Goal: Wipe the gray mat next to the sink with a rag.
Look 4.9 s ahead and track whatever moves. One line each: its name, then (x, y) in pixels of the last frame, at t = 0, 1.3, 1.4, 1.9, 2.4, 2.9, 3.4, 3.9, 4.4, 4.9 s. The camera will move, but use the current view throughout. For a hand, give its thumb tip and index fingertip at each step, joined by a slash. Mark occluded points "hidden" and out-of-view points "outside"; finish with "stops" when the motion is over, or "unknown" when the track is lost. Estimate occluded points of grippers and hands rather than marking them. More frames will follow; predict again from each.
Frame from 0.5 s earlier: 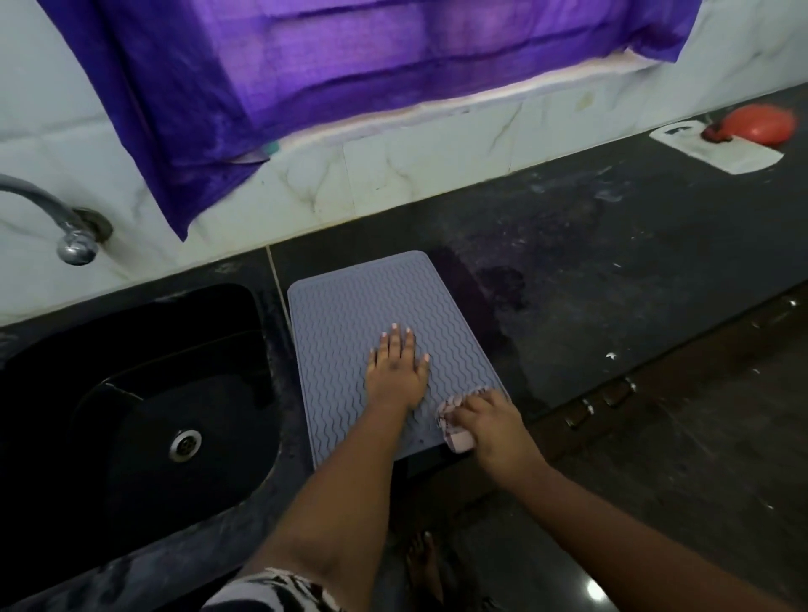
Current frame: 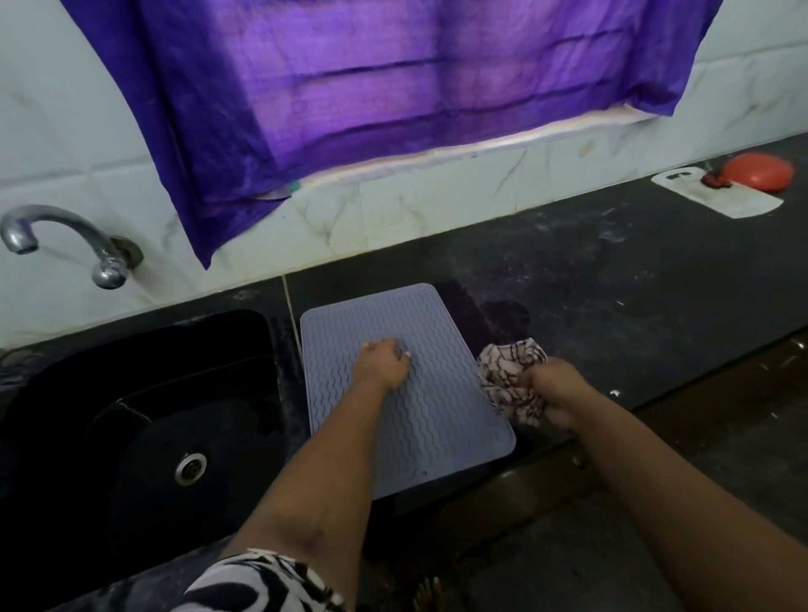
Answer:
pink plaid rag: (511, 377) (435, 308) (422, 285) (451, 392) (433, 356) (456, 354) (473, 448) (461, 430) (511, 419) (510, 280)
left hand: (407, 349)/(395, 347) (402, 297)/(395, 280) (401, 299)/(397, 281) (405, 324)/(401, 303) (417, 347)/(409, 324) (424, 348)/(413, 325) (424, 381)/(415, 357) (439, 418)/(423, 383) (432, 401)/(416, 375) (447, 339)/(422, 315)
right hand: (521, 391)/(506, 373) (440, 314)/(440, 315) (431, 294)/(426, 296) (456, 393)/(459, 392) (438, 357)/(432, 350) (460, 357)/(462, 361) (471, 460)/(471, 449) (469, 434)/(461, 420) (511, 419)/(500, 409) (514, 295)/(505, 277)

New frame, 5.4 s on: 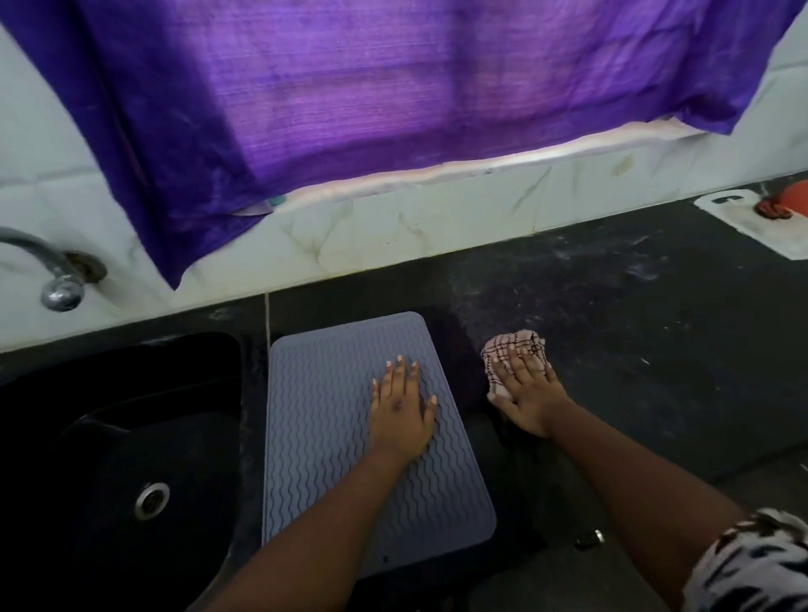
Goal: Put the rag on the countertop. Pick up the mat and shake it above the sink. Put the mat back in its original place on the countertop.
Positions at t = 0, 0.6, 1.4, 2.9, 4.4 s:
gray silicone drying mat: (370, 438) (366, 433) (359, 405) (359, 382) (376, 414)
left hand: (432, 393)/(410, 357) (371, 575)/(357, 490) (316, 514)/(332, 488) (310, 479)/(313, 468) (298, 561)/(310, 509)
right hand: (492, 393)/(498, 358) (411, 555)/(403, 491) (408, 460)/(406, 438) (433, 429)/(421, 416) (468, 522)/(448, 474)

